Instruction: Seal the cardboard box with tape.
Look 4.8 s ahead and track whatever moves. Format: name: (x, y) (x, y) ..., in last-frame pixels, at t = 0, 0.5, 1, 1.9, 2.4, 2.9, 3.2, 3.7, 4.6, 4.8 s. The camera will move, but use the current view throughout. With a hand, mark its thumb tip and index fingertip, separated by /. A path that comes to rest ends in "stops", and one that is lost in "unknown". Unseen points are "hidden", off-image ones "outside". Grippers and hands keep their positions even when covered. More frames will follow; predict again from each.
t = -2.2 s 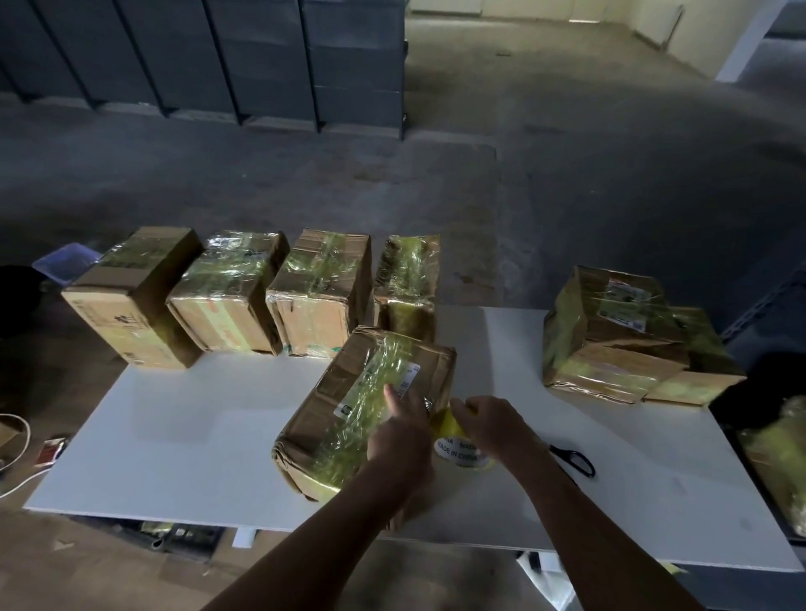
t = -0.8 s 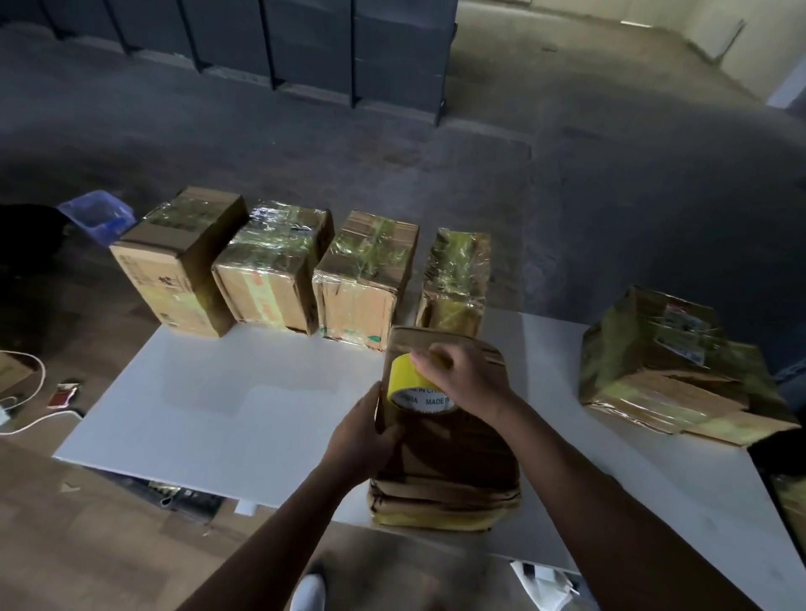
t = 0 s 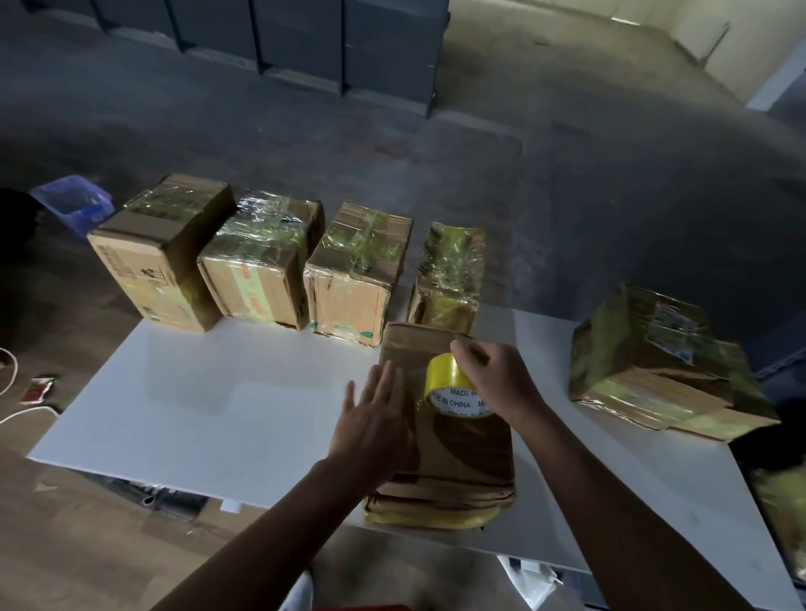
worn brown cardboard box: (441, 428) (442, 429) (442, 428) (443, 428) (439, 424) (429, 417) (461, 430) (432, 434) stops
yellow tape roll: (457, 387) (510, 396) (508, 396) (540, 427) (528, 433) (530, 430) (518, 386) (428, 378) (462, 395) (488, 397)
left hand: (417, 417)/(403, 365) (435, 425)/(414, 372) (477, 434)/(447, 371) (479, 428)/(451, 376) (514, 439)/(473, 383) (498, 437)/(488, 382) (490, 407)/(477, 356) (396, 413)/(393, 352) (423, 420)/(417, 374) (425, 412)/(413, 372)
right hand: (451, 341)/(465, 377) (494, 352)/(527, 381) (507, 359)/(518, 394) (522, 395)/(550, 420) (512, 393)/(525, 418) (514, 390)/(527, 415) (506, 343)/(523, 374) (434, 347)/(428, 359) (464, 361)/(465, 385) (479, 351)/(506, 382)

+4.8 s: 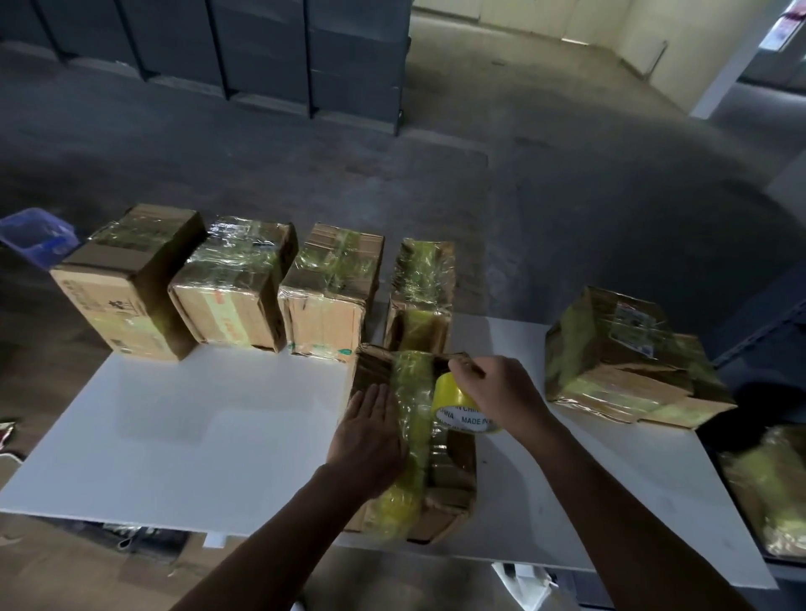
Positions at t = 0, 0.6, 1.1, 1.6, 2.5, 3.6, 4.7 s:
worn brown cardboard box: (411, 445) (406, 442) (402, 440) (402, 439) (441, 437) (415, 437) (417, 436)
yellow tape roll: (463, 403) (483, 402) (525, 414) (522, 432) (450, 391) (473, 400) (511, 416)
left hand: (404, 423)/(391, 385) (435, 430)/(422, 387) (459, 441)/(439, 394) (483, 445)/(444, 398) (405, 410)/(413, 393) (394, 434)/(375, 400) (455, 440)/(436, 389)
right hand: (452, 359)/(478, 386) (480, 356)/(492, 393) (505, 369)/(525, 404) (509, 394)/(530, 426) (445, 349)/(459, 381) (455, 362)/(488, 388) (485, 376)/(515, 402)

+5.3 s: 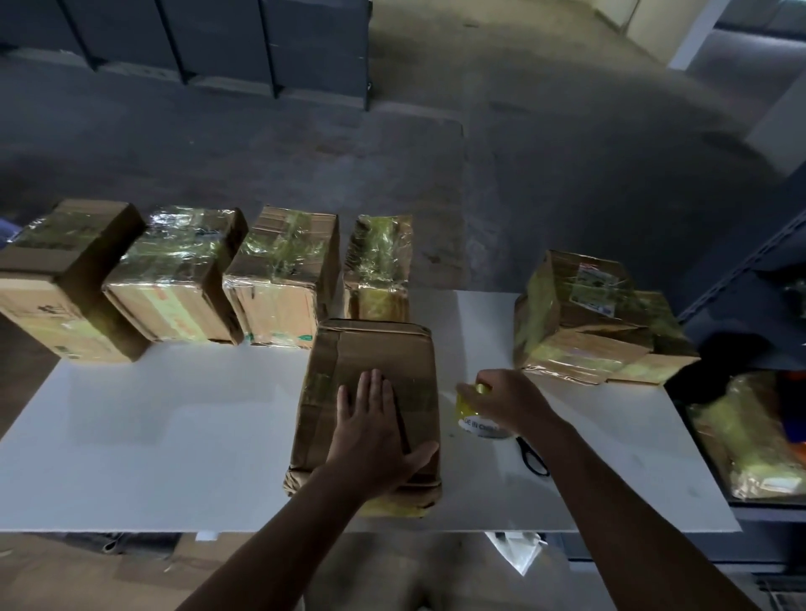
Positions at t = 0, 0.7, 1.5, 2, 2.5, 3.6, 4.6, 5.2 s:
worn brown cardboard box: (368, 413) (339, 413) (322, 411) (329, 419) (334, 422) (334, 422) (289, 410) (292, 411)
yellow tape roll: (482, 413) (438, 466) (405, 499) (442, 496) (442, 496) (442, 496) (442, 496) (283, 539)
black-handled scissors: (531, 456) (531, 456) (531, 456) (531, 456) (526, 425) (493, 427) (357, 451) (337, 476)
left hand: (438, 438)/(384, 376) (397, 441)/(370, 384) (352, 457)/(343, 387) (402, 436)/(408, 391) (508, 443)/(489, 457) (442, 425)/(453, 419) (255, 470)/(277, 440) (318, 491)/(275, 472)
right hand: (459, 384)/(482, 399) (415, 426)/(431, 449) (393, 440)/(413, 462) (427, 417)/(438, 445) (521, 439)/(517, 440) (470, 440)/(466, 422) (371, 462)/(362, 437) (365, 476)/(357, 448)

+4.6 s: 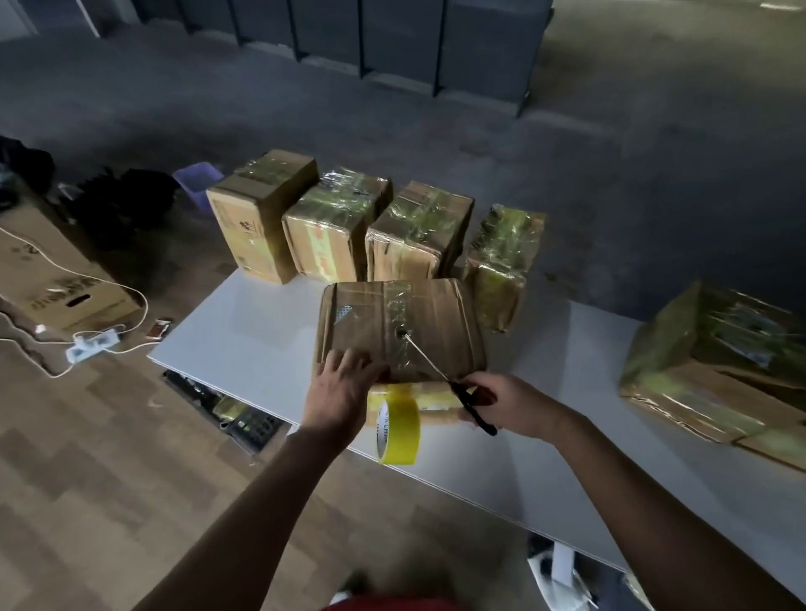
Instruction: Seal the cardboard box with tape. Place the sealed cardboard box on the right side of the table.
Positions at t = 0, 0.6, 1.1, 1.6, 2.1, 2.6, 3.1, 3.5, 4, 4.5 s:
yellow tape roll: (398, 428) (397, 431) (404, 437) (405, 439) (403, 439) (402, 439) (406, 447) (472, 460) (553, 468) (567, 454)
black-handled scissors: (456, 387) (446, 398) (487, 412) (481, 411) (458, 406) (461, 407) (470, 417) (532, 447) (605, 456) (597, 446)
left hand: (360, 384)/(384, 367) (404, 421)/(373, 394) (397, 434)/(373, 393) (399, 438)/(372, 395) (399, 435)/(374, 393) (399, 435)/(373, 394) (400, 445)/(376, 397) (458, 440)/(465, 436) (543, 454)/(536, 464) (555, 446)/(536, 450)
right hand: (456, 414)/(453, 391) (450, 420)/(448, 397) (490, 432)/(481, 415) (484, 427)/(480, 418) (459, 423)/(458, 411) (465, 421)/(459, 412) (482, 423)/(471, 426) (529, 470)/(530, 452) (598, 471)/(615, 478) (611, 470)/(612, 462)

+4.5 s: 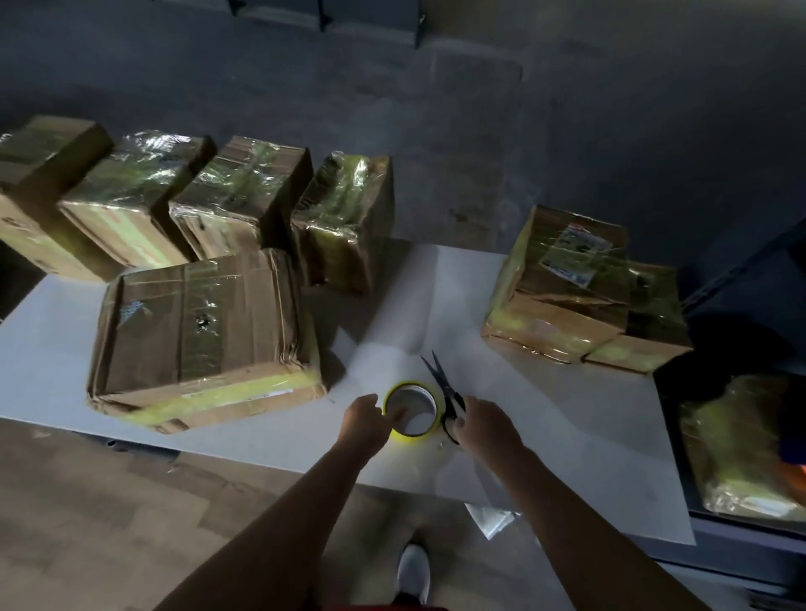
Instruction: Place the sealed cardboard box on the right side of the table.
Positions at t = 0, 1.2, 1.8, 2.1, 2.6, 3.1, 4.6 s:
worn brown cardboard box: (205, 340) (208, 338) (234, 375) (230, 374) (251, 379) (343, 350) (454, 251)
left hand: (403, 405)/(388, 412) (223, 399)/(231, 362) (217, 332)/(190, 313) (208, 328)/(200, 340) (217, 340)/(226, 350) (282, 298)/(295, 318) (448, 258)/(429, 236)
right hand: (462, 414)/(467, 405) (271, 334)/(298, 327) (221, 335)/(271, 298) (254, 335)/(325, 315) (252, 346)/(288, 354) (335, 297)/(362, 312) (481, 242)/(506, 226)

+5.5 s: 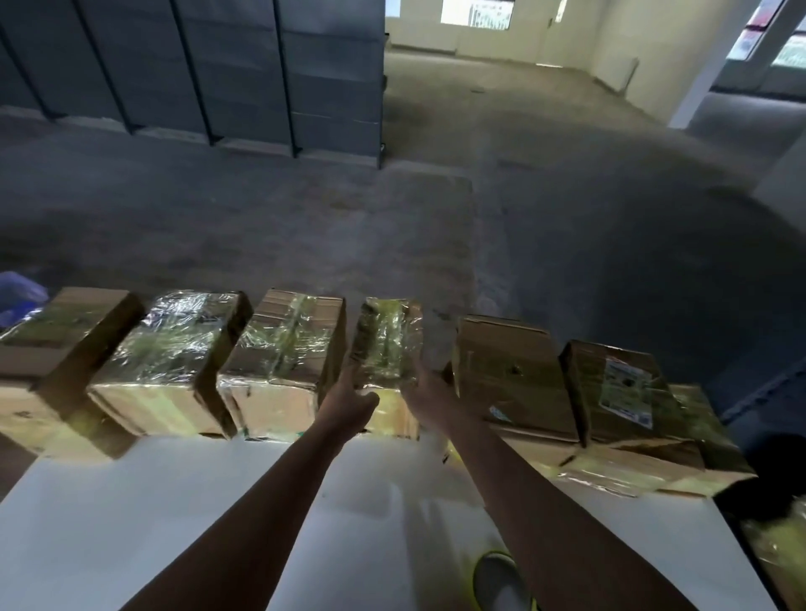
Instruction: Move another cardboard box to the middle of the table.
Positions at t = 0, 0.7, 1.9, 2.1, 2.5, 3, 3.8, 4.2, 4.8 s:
small narrow taped cardboard box: (384, 363) (397, 467) (338, 538) (334, 535) (328, 542) (336, 541) (362, 539) (349, 538) (363, 539)
left hand: (371, 400)/(367, 368) (375, 474)/(357, 478) (336, 548)/(314, 535) (277, 550)/(281, 536) (236, 577)/(252, 581) (278, 514)/(273, 547) (301, 518)/(298, 522) (295, 498)/(307, 521) (315, 529)/(311, 541)
right hand: (401, 382)/(406, 348) (416, 466)/(429, 511) (340, 550)/(340, 555) (306, 549)/(311, 536) (337, 566)/(380, 518) (356, 555)/(372, 571) (348, 512)/(414, 479) (348, 522)/(397, 480) (390, 514)/(410, 484)

